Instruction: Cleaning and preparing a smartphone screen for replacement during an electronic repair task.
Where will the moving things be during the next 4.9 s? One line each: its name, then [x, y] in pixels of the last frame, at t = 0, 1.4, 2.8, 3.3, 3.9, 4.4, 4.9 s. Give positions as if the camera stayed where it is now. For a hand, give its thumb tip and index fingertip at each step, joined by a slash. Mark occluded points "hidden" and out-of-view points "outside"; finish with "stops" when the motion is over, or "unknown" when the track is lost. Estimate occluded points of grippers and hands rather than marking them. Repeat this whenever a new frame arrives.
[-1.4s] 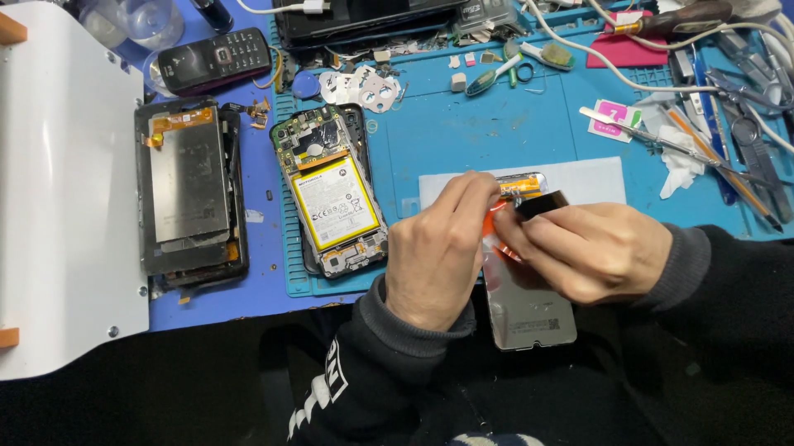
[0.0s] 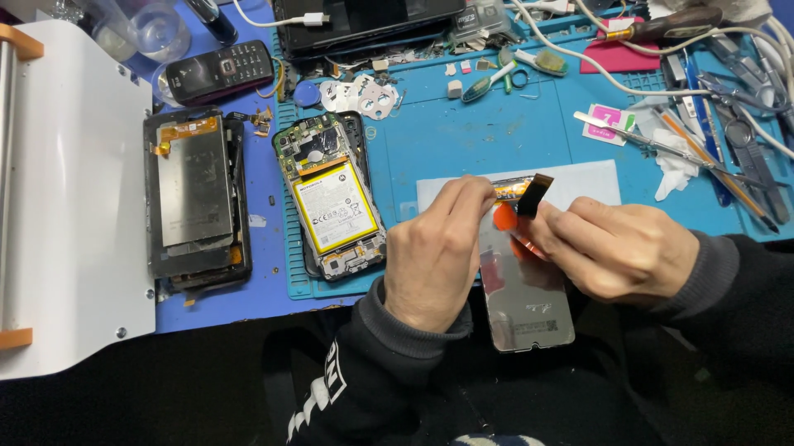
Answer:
right hand: [540, 240]/[539, 216] [551, 236]/[540, 216] [531, 244]/[499, 207] [548, 247]/[532, 221] [560, 243]/[545, 205] [556, 240]/[542, 210] [544, 244]/[534, 227]

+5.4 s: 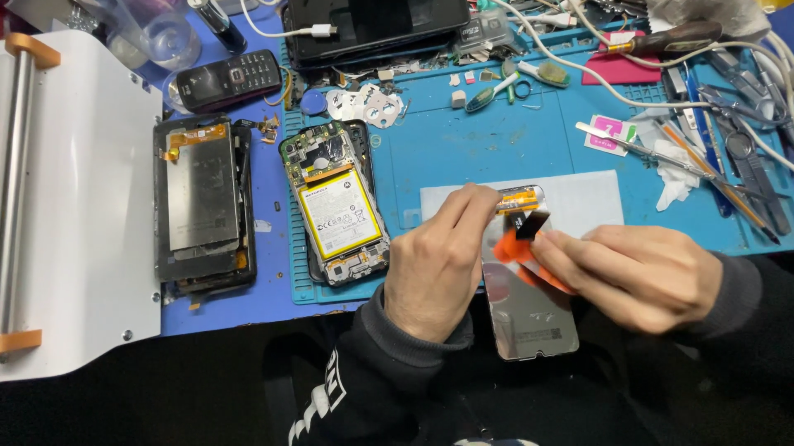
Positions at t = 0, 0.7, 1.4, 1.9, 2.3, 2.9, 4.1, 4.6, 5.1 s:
smartphone screen with flex cable: [525, 274] [540, 264] [540, 266] [536, 267] [534, 267] [531, 271] stops
orange sticker film: [526, 256] [621, 218] [558, 233] [521, 224] [535, 221] [537, 222] [595, 230] [594, 200] [523, 231]
left hand: [481, 220]/[492, 195] [511, 231]/[541, 179] [508, 209]/[511, 194] [500, 210]/[516, 187] [495, 209]/[513, 193] [495, 214]/[509, 196] [495, 226]/[502, 209] [491, 219]/[501, 199] [494, 218]/[496, 212]
right hand: [579, 265]/[545, 239] [631, 231]/[613, 200] [586, 242]/[562, 221] [558, 235]/[534, 205] [574, 226]/[551, 194] [570, 231]/[552, 202] [595, 236]/[583, 190] [600, 212]/[600, 188] [558, 246]/[533, 223]

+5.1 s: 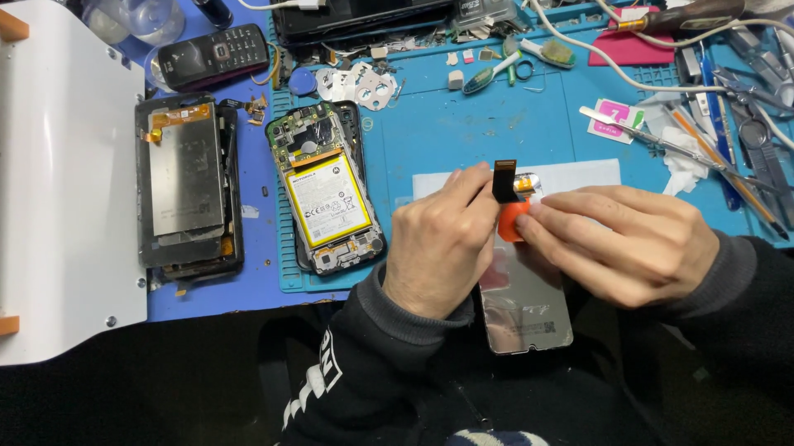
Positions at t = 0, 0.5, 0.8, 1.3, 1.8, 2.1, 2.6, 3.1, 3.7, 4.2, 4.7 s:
orange sticker film: [516, 222] [508, 220] [526, 214] [518, 217] [500, 216] [523, 206] [532, 209] [542, 212] [629, 191] [622, 188] [614, 185]
left hand: [487, 207]/[489, 201] [487, 208]/[493, 195] [489, 205]/[492, 196] [496, 200]/[492, 197] [487, 205]/[490, 189] [482, 203]/[489, 189] [488, 204]/[490, 195] [486, 202]/[490, 191] [494, 207]/[490, 173] [481, 192]/[477, 144] [477, 183]/[454, 112]
right hand: [553, 238]/[527, 214] [542, 234]/[525, 201] [557, 234]/[537, 193] [560, 240]/[530, 206] [543, 228]/[521, 193] [569, 233]/[540, 191] [519, 241]/[503, 212] [591, 224]/[565, 194] [596, 206]/[593, 157] [538, 187]/[531, 164] [560, 178]/[555, 152]

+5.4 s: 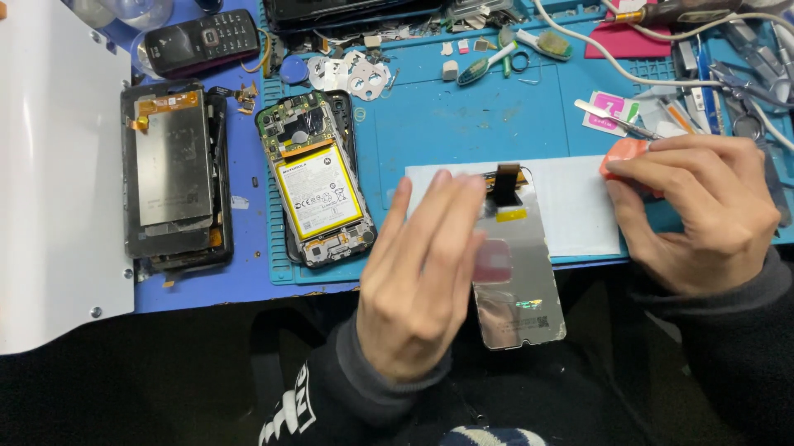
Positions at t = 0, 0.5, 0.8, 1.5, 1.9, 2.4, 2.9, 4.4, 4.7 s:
smartphone screen with flex cable: [511, 258] [512, 255] [459, 265] [518, 217] [560, 206] [566, 152] [561, 174] [565, 163] [533, 239]
orange sticker film: [628, 162] [630, 171] [629, 166] [672, 170] stops
left hand: [481, 235]/[478, 184] [549, 334]/[560, 321] [451, 340]/[470, 341] [476, 280]/[490, 266] [510, 283]/[531, 264] [456, 258]/[455, 220] [526, 268]/[531, 204] [421, 254]/[408, 208] [488, 256]/[452, 174]
right hand: [618, 182]/[622, 164] [621, 183]/[625, 166] [621, 182]/[629, 163] [660, 190]/[679, 153] [602, 233]/[594, 172] [620, 177]/[605, 122] [592, 169]/[560, 134] [623, 183]/[613, 136] [580, 214]/[561, 150]

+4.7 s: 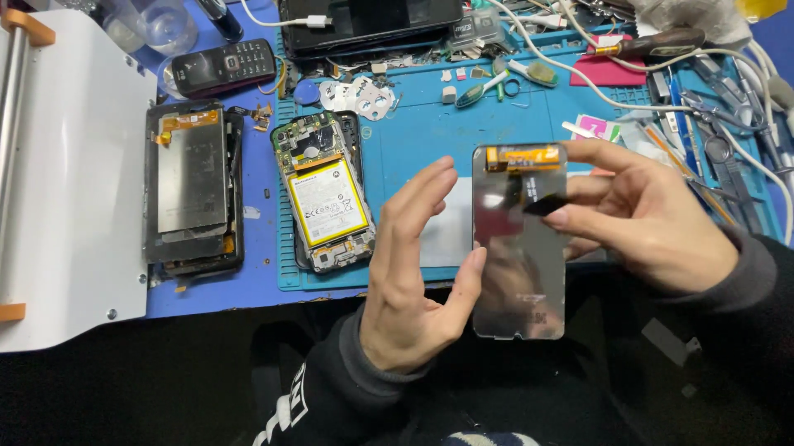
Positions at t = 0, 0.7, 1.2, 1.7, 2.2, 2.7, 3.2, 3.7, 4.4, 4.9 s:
smartphone screen with flex cable: [520, 242] [515, 224] [540, 234] [539, 233] [522, 229] [509, 207] stops
metal scalpel: [614, 144] [614, 144] [614, 144] [687, 126] outside [586, 116] [608, 148] [588, 136] [592, 149] [586, 155]
left hand: [477, 250]/[446, 174] [530, 242]/[495, 138] [511, 246]/[553, 181] [526, 246]/[552, 193] [519, 230]/[535, 189] [518, 207]/[525, 177] [521, 198]/[527, 176] stops
right hand: [562, 217]/[544, 160] [618, 211]/[618, 165] [783, 176]/outside [719, 170]/[720, 146] outside [596, 163]/[608, 152] [592, 201]/[584, 187] [580, 190]/[606, 182] [580, 196]/[592, 198] [577, 201]/[583, 195]

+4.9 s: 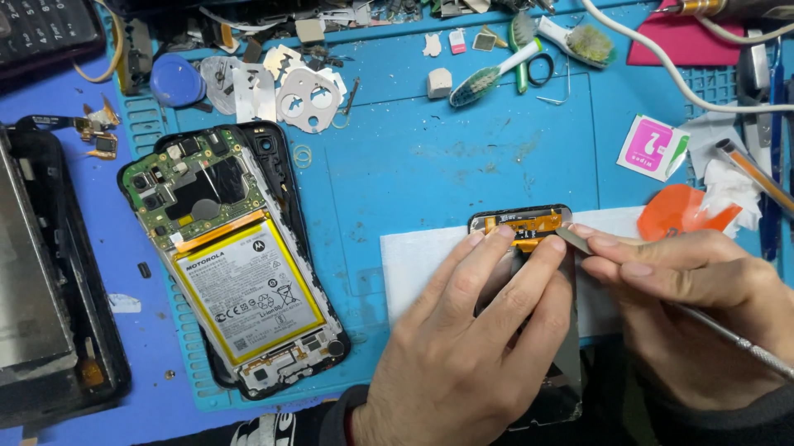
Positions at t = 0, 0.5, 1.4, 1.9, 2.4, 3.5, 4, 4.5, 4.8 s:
smartphone screen with flex cable: [526, 317] [528, 316] [526, 316] [530, 318] [563, 332] [579, 340] [575, 340] [579, 345] [586, 346]
left hand: [544, 311]/[557, 267] [547, 309]/[558, 271] [547, 311]/[557, 271] [549, 310]/[559, 270] [551, 329]/[592, 283] [558, 342]/[620, 297] [539, 347]/[617, 297] [563, 337]/[618, 295] [556, 343]/[625, 301]
right hand: [605, 263]/[622, 269] [609, 267]/[623, 272] [615, 272]/[584, 271] [627, 271]/[613, 270] unknown

